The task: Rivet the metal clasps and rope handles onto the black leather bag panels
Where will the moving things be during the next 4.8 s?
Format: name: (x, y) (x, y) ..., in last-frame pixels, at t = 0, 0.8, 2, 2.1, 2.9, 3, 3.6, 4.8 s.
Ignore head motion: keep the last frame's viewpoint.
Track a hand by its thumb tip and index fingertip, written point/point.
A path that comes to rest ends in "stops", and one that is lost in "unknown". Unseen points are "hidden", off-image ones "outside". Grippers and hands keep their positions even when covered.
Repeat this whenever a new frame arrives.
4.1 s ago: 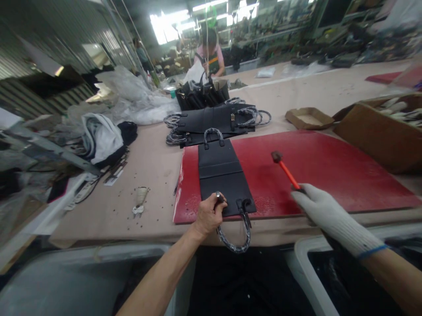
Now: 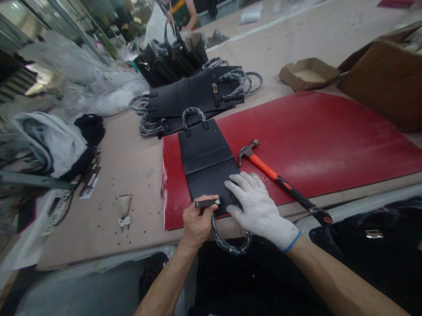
claw hammer with orange and black handle: (277, 178) (277, 178) (302, 186) (303, 183) (305, 173) (297, 170) (304, 175) (304, 175)
flat dark steel punch: (207, 204) (212, 204) (219, 195) (221, 192) (220, 195) (219, 196) (174, 188) (147, 205)
thin round metal punch: hidden hidden (153, 192) (153, 192) (153, 192) (153, 192) hidden (158, 180)
left hand: (215, 202)/(214, 199) (218, 202)/(221, 200) (221, 199)/(225, 196) (221, 199)/(224, 196) (222, 200)/(224, 197) (221, 200)/(224, 198) (184, 187)/(184, 186) (162, 182)/(159, 184)
right hand: (231, 204)/(225, 184) (238, 200)/(232, 180) (284, 213)/(293, 223) unknown

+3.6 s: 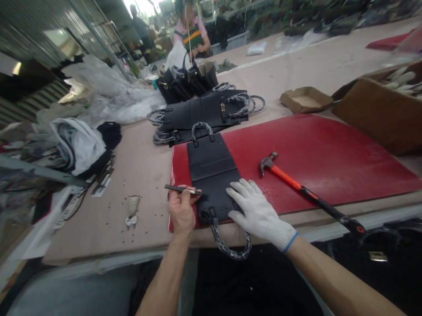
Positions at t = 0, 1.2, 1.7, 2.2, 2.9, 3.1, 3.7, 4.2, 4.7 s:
claw hammer with orange and black handle: (301, 188) (301, 188) (301, 188) (301, 188) (301, 188) (295, 184) (310, 183) (294, 188) (263, 216)
flat dark steel punch: (183, 190) (154, 206) stops
thin round metal punch: hidden (166, 184) (189, 193) (211, 196) (216, 197) (217, 200) (222, 202) stops
left hand: (191, 190)/(191, 189) (169, 186)/(167, 187) (188, 187)/(184, 183) (216, 191)/(211, 192) (220, 199)/(224, 201) (221, 201)/(225, 203) (224, 203)/(228, 206) stops
right hand: (233, 211)/(228, 191) (233, 207)/(228, 189) (233, 210)/(228, 191) (232, 209)/(228, 191) (238, 204)/(235, 188) (278, 190)/(281, 177) (302, 195)/(296, 191) (276, 214)/(275, 213) (270, 217)/(273, 221)

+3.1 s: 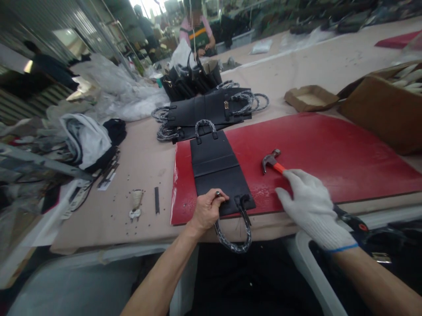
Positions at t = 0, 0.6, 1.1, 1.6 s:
claw hammer with orange and black handle: (297, 181) (311, 180) (295, 181) (263, 210)
right hand: (280, 187)/(283, 174) (303, 191)/(297, 187) (275, 205)/(275, 205) (270, 210)/(273, 214)

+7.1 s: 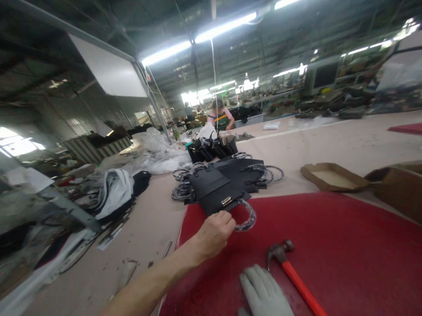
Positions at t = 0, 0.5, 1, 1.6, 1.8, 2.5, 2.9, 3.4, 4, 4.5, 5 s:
black leather bag panel with rope handles and metal clasp: (215, 188) (220, 243) (230, 250) stops
punch wrapped in white tape: (127, 274) (127, 274) (127, 274) (127, 274) (127, 274) (114, 271) (154, 288) (164, 311) outside outside outside
left hand: (224, 225)/(230, 230) outside outside (151, 303)/(159, 299) (124, 282)/(125, 277) (127, 269)/(115, 275) (167, 292)/(166, 286) (182, 309)/(181, 298) outside/(200, 308) outside outside/(199, 313)
right hand: (249, 296)/(239, 278) (258, 292)/(253, 281) outside/(230, 296) (231, 315)/(228, 287) (231, 313)/(228, 287) outside/(227, 298) outside/(226, 298) outside/(226, 297) stops

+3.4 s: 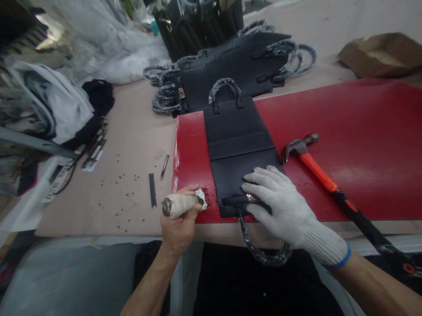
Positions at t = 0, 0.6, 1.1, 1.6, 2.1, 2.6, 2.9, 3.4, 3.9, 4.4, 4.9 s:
claw hammer with orange and black handle: (335, 190) (335, 190) (335, 190) (335, 190) (335, 190) (335, 190) (335, 190) (333, 189) outside (417, 249) (338, 221)
punch wrapped in white tape: (181, 205) (204, 209) (209, 223) (204, 215) (204, 209) (217, 207) (220, 199) (225, 190) (228, 186) (229, 187) (226, 190)
left hand: (200, 201)/(196, 195) (224, 208)/(220, 199) (224, 215)/(223, 207) (220, 209)/(219, 202) (221, 206)/(221, 199) (228, 205)/(230, 195) (230, 203)/(233, 194) (232, 204)/(232, 201) (232, 202)/(228, 203) (231, 203)/(229, 203) (231, 203)/(232, 200)
right hand: (249, 201)/(242, 188) (249, 201)/(242, 188) (250, 201)/(242, 188) (251, 200)/(242, 187) (251, 200)/(242, 187) (252, 199)/(242, 187) (258, 199)/(249, 187) (354, 210)/(349, 192) outside/(372, 227) unknown

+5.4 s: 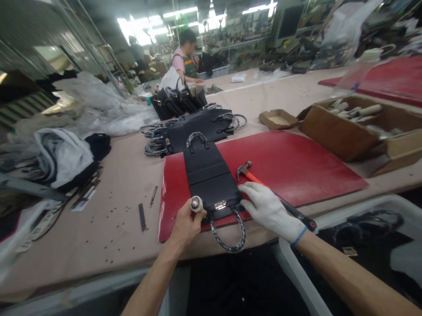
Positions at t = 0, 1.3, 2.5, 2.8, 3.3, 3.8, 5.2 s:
punch wrapped in white tape: (196, 205) (206, 201) (216, 210) (217, 212) (214, 210) (217, 207) (224, 194)
left hand: (202, 210)/(203, 206) (219, 202)/(214, 198) (227, 210)/(224, 204) (227, 210)/(225, 204) (225, 208)/(222, 203) (227, 206)/(225, 199) (229, 204)/(230, 201)
right hand: (245, 198)/(241, 188) (239, 209)/(232, 198) (239, 210)/(232, 200) (238, 209)/(232, 199) (239, 208)/(234, 200) (239, 208)/(234, 202) (277, 191)/(273, 190)

